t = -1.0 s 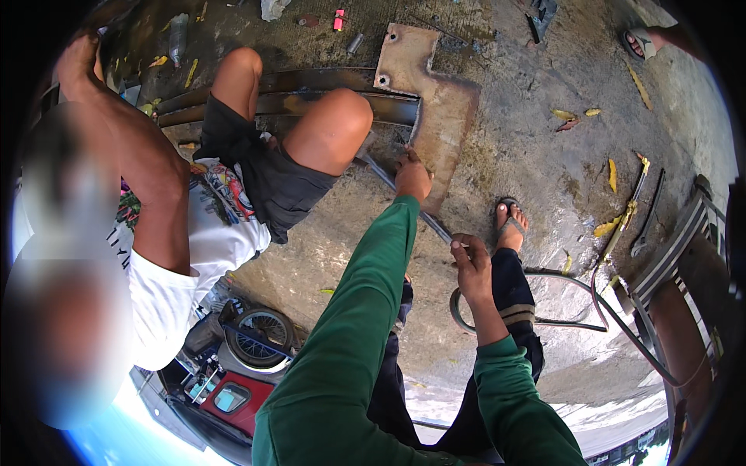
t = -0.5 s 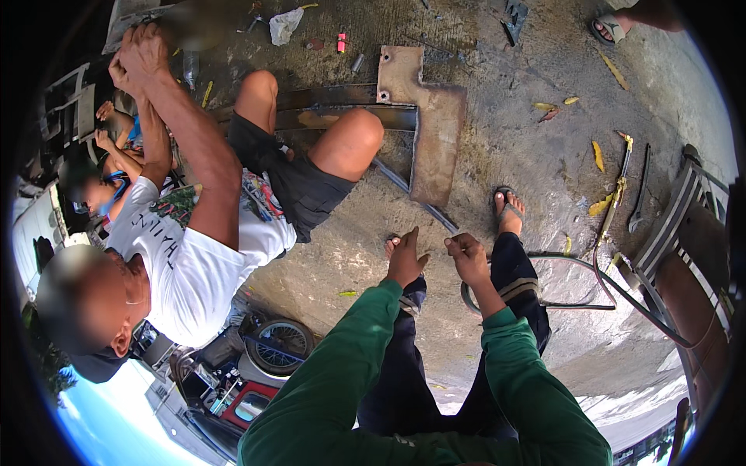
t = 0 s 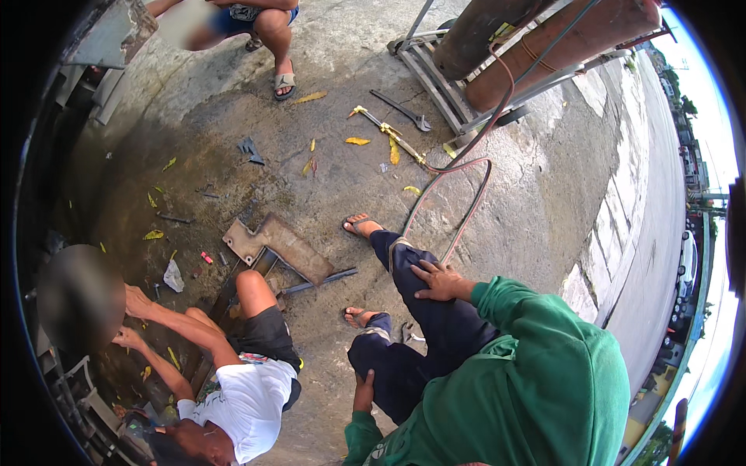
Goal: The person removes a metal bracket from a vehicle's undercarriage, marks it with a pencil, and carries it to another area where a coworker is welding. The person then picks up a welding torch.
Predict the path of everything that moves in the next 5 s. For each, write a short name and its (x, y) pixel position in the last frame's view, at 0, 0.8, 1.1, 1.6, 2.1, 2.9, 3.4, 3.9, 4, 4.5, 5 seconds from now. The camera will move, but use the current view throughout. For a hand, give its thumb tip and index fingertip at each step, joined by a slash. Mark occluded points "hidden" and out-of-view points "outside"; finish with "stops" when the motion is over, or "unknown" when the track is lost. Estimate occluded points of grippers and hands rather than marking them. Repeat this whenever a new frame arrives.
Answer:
brass cutting torch with hoses: (392, 133) (392, 133) (392, 133) (384, 128) (371, 154) (393, 193) (413, 180) (408, 187) (405, 187) (400, 213) (351, 239)
left hand: (370, 372)/(366, 368) (421, 376)/(413, 363) (472, 343)/(463, 345) (474, 280)/(477, 285) (399, 188)/(387, 186) (399, 230)/(401, 230) (460, 222)/(450, 229) (463, 237)/(450, 233) (467, 233)/(452, 228) (468, 244)/(452, 247) (389, 281)/(382, 283)
right hand: (416, 294)/(413, 271) (498, 253)/(499, 249) (445, 193)/(445, 188) (404, 149)/(405, 143) (410, 178)/(409, 171) (406, 186)/(403, 213) (425, 175)/(419, 198) (423, 188)/(422, 209) (422, 190)/(422, 209) (421, 198)/(423, 223) (384, 211)/(388, 239)

